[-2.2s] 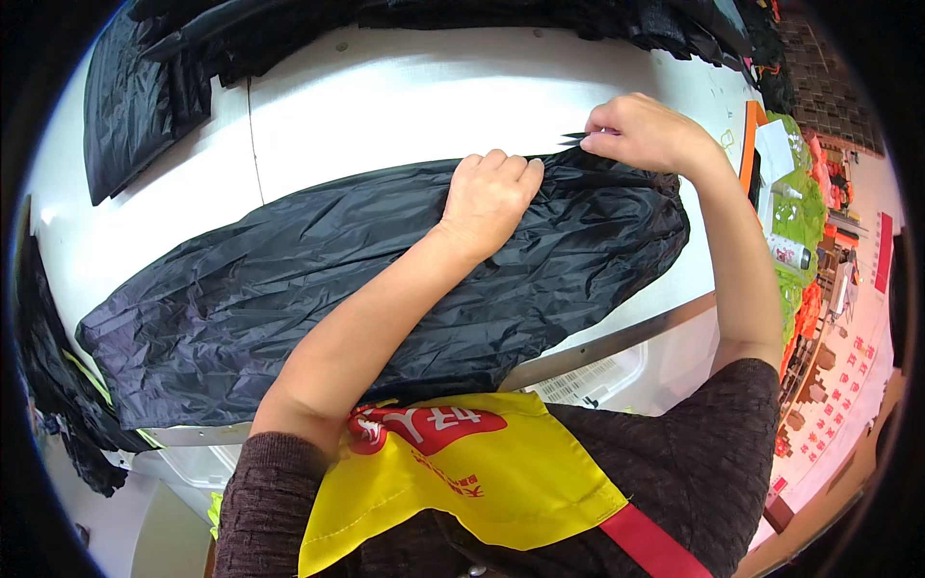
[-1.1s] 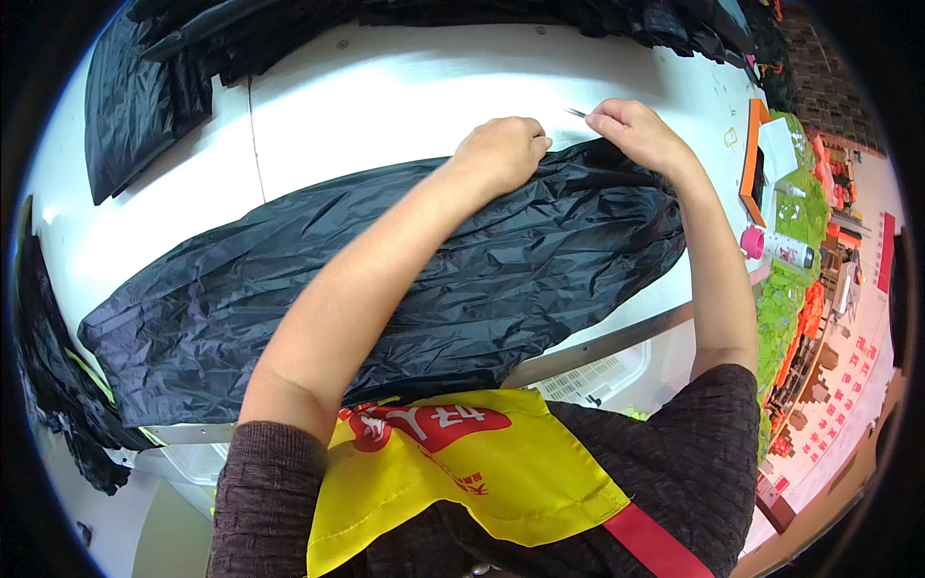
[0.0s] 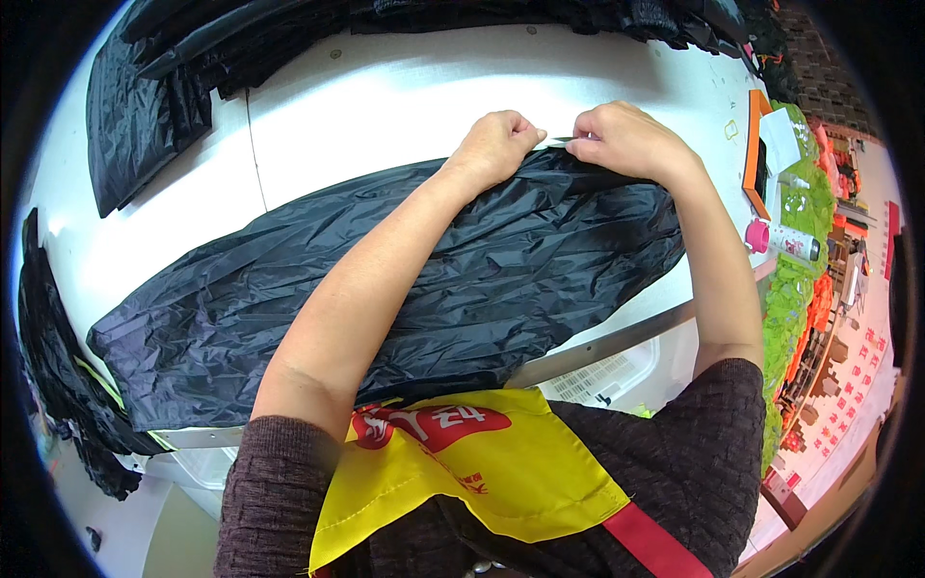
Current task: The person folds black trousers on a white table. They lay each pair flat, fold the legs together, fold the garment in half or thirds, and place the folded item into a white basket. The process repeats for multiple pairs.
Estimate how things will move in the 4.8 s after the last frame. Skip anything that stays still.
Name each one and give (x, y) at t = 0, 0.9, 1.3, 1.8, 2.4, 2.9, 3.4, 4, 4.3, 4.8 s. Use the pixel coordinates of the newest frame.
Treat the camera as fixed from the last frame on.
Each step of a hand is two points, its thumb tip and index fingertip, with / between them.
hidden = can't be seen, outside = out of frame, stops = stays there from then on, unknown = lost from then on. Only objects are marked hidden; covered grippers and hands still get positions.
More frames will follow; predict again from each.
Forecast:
pink thread snips: (572, 139) (702, 183) (714, 196) (705, 149) (679, 141) (713, 178) (717, 193) stops
black trousers: (419, 282) (425, 268) (425, 268) (425, 268) (425, 268) (425, 268) (332, 285) (294, 291) (282, 290) (299, 295)
left hand: (542, 135)/(527, 143) (147, 345)/(145, 342) (296, 312)/(273, 290) (296, 311)/(276, 288) (297, 313)/(279, 288) (300, 308)/(284, 284) (189, 330)/(161, 329) (219, 406)/(193, 389) (231, 383)/(214, 364) (114, 360)/(113, 349)
right hand: (577, 144)/(587, 143) (701, 179)/(703, 174) (708, 198)/(717, 204) (710, 153)/(707, 165) (681, 138)/(692, 154) (714, 181)/(719, 183) (552, 224)/(575, 180) (592, 274)/(573, 245) (626, 260)/(614, 238) (615, 237)/(635, 230)

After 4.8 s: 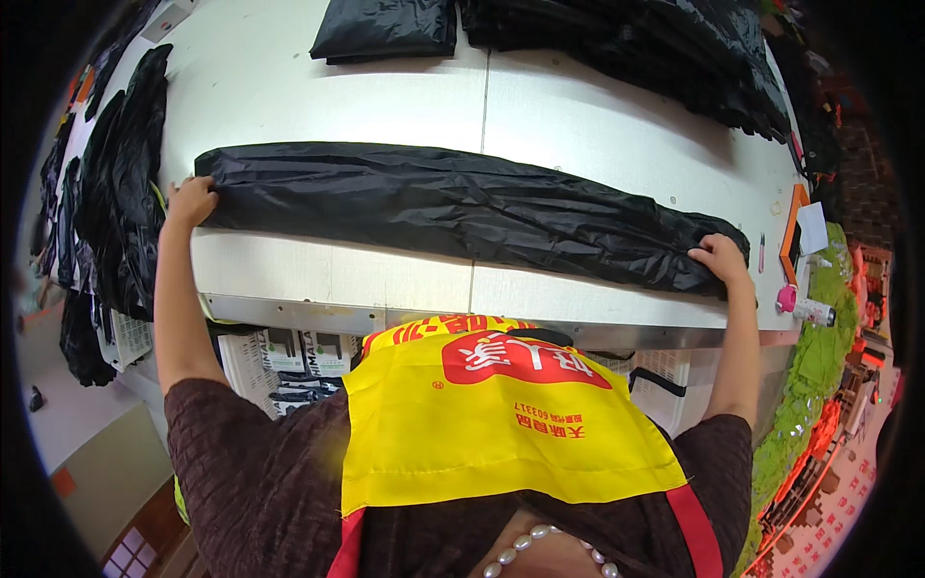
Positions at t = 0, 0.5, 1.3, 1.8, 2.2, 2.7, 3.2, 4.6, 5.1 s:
black trousers: (470, 205) (469, 208) (492, 194) (591, 205) (592, 194) (577, 202) (545, 195) (608, 209) (515, 178)
left hand: (207, 196)/(208, 189) (235, 177)/(209, 166) (228, 172)/(233, 169) (675, 53)/(708, 44) (647, 254)/(673, 237) (486, 190)/(479, 146) (388, 183)/(368, 178) (608, 266)/(611, 215) (482, 182)/(462, 166)
right hand: (694, 252)/(706, 252) (665, 232)/(683, 218) (484, 256)/(499, 205) (387, 273)/(381, 219) (388, 285)/(386, 253) (652, 208)/(685, 194) (591, 183)/(602, 160) (617, 276)/(613, 279) (555, 189)/(562, 159)

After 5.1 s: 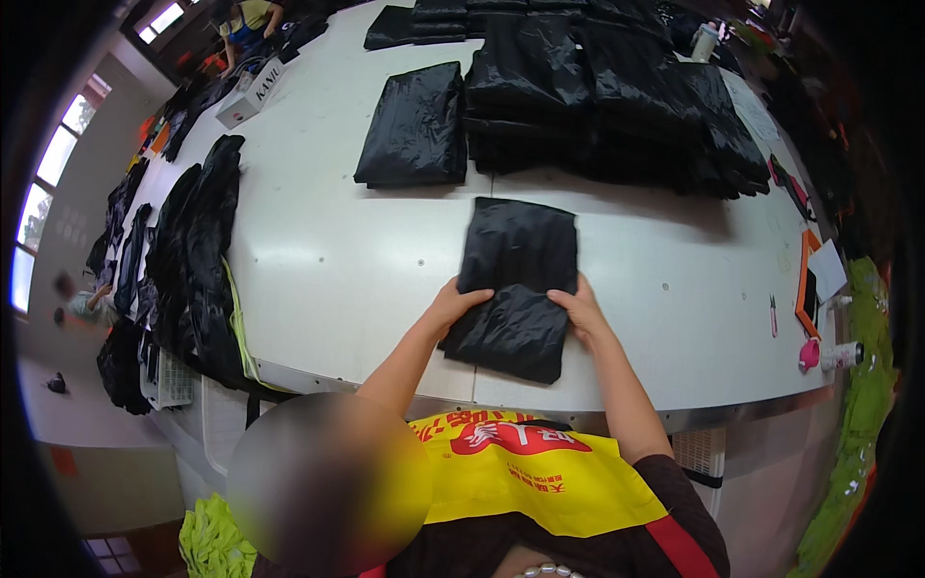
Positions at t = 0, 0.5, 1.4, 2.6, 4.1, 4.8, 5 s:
black trousers: (513, 286) (390, 121) (421, 116) stops
black trousers: hidden hidden (199, 263) (361, 368) (352, 499) (468, 525) outside
left hand: (484, 290)/(472, 278) (364, 122)/(367, 128) (309, 168)/(295, 162) (377, 428)/(377, 420) (400, 515)/(394, 495) (426, 488)/(423, 476) (348, 495)/(337, 475)
right hand: (548, 293)/(558, 266) (427, 114)/(458, 79) (423, 196)/(412, 175) (385, 307)/(373, 314) (474, 530)/(483, 515) (600, 565)/(612, 555) (502, 573)/outside

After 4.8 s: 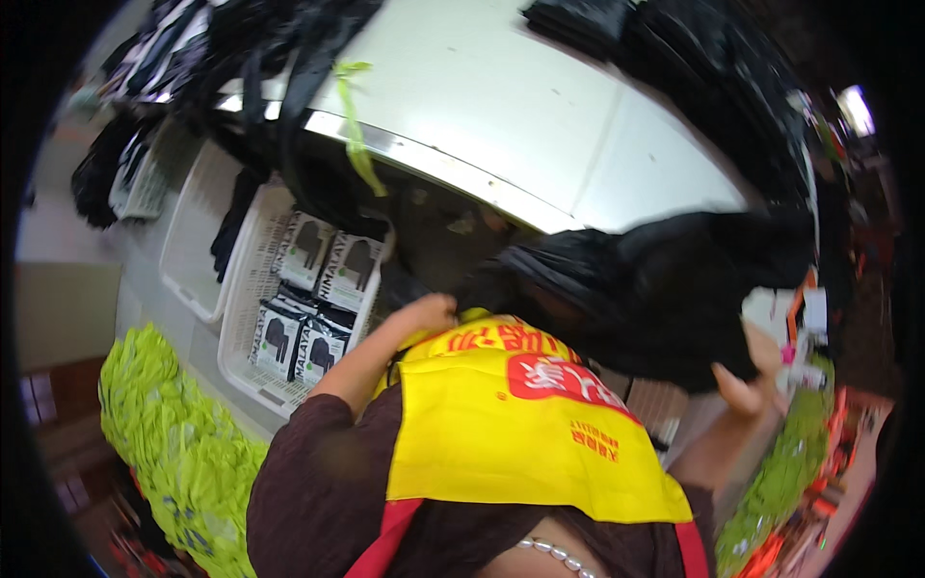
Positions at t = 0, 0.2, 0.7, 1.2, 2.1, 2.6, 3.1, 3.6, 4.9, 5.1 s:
black trousers: (622, 289) (610, 284) (555, 284) (536, 263) (459, 196) (494, 97) (472, 127) (547, 150) outside outside
left hand: (453, 315)/(452, 301) (478, 220)/(482, 185) (467, 268)/(474, 222) (412, 199)/(384, 185) (90, 236)/(70, 172) unknown
right hand: (719, 371)/(739, 350) (657, 351)/(680, 344) (677, 353)/(692, 345) (703, 290)/(719, 290) (865, 298)/(867, 237) unknown

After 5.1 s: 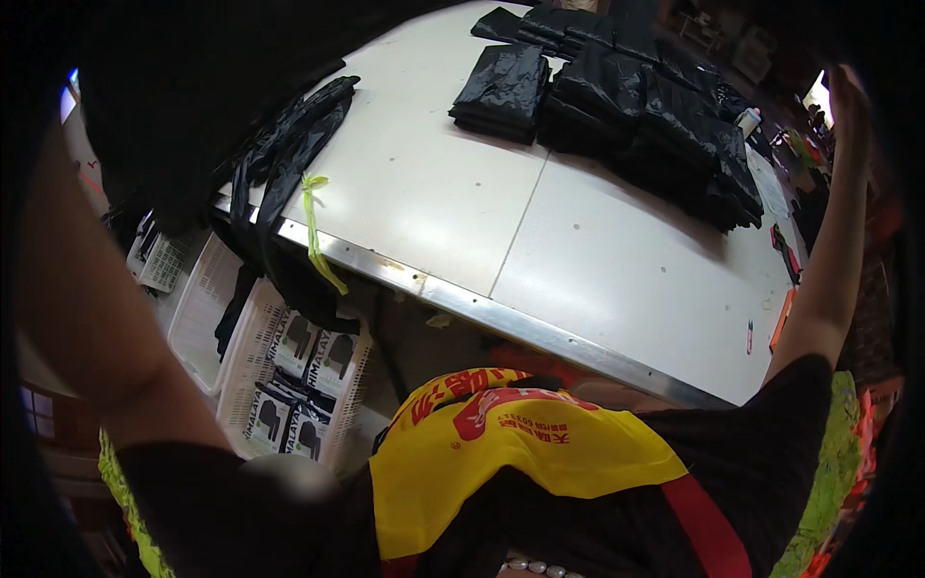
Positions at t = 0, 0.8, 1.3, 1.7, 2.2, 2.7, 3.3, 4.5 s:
black trousers: (202, 79) (571, 249) (548, 235) (530, 234) (531, 239) (489, 241) (487, 245) (540, 256)
right hand: (806, 58)/(807, 47) (624, 337)/(627, 321) (656, 335)/(646, 338) (618, 341)/(631, 323) (607, 342)/(628, 319) (605, 239)/(613, 225) (570, 211)/(573, 197) (684, 342)/(692, 311)

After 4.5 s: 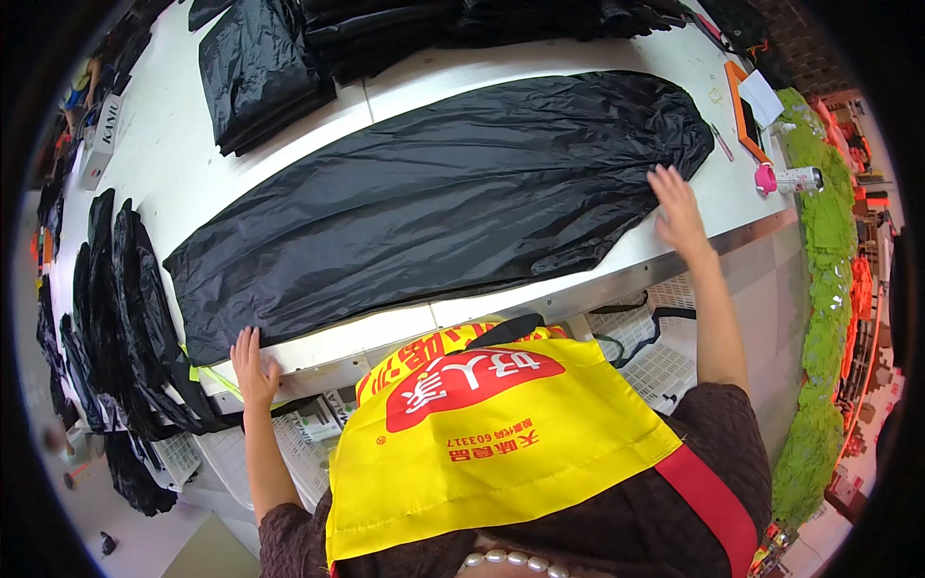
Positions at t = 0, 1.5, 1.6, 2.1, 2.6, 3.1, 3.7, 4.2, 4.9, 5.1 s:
black trousers: (441, 210) (457, 209) (459, 207) (493, 212) (498, 205) (474, 252) (438, 221) (405, 198) (563, 142) (567, 144)
left hand: (261, 355)/(248, 328) (210, 298)/(207, 294) (207, 297)/(196, 291) (198, 311)/(180, 308) (189, 332)/(178, 331) (189, 323)/(178, 343) (213, 335)/(218, 333) (103, 127)/(110, 94) (607, 190)/(635, 159) (598, 206)/(611, 169)
right hand: (659, 206)/(653, 170) (633, 148)/(644, 143) (635, 149)/(649, 144) (646, 135)/(656, 145) (685, 151)/(694, 163) (631, 133)/(641, 116) (470, 214)/(465, 170) (360, 311)/(334, 261) (434, 330)/(421, 310) (414, 325)/(405, 312)

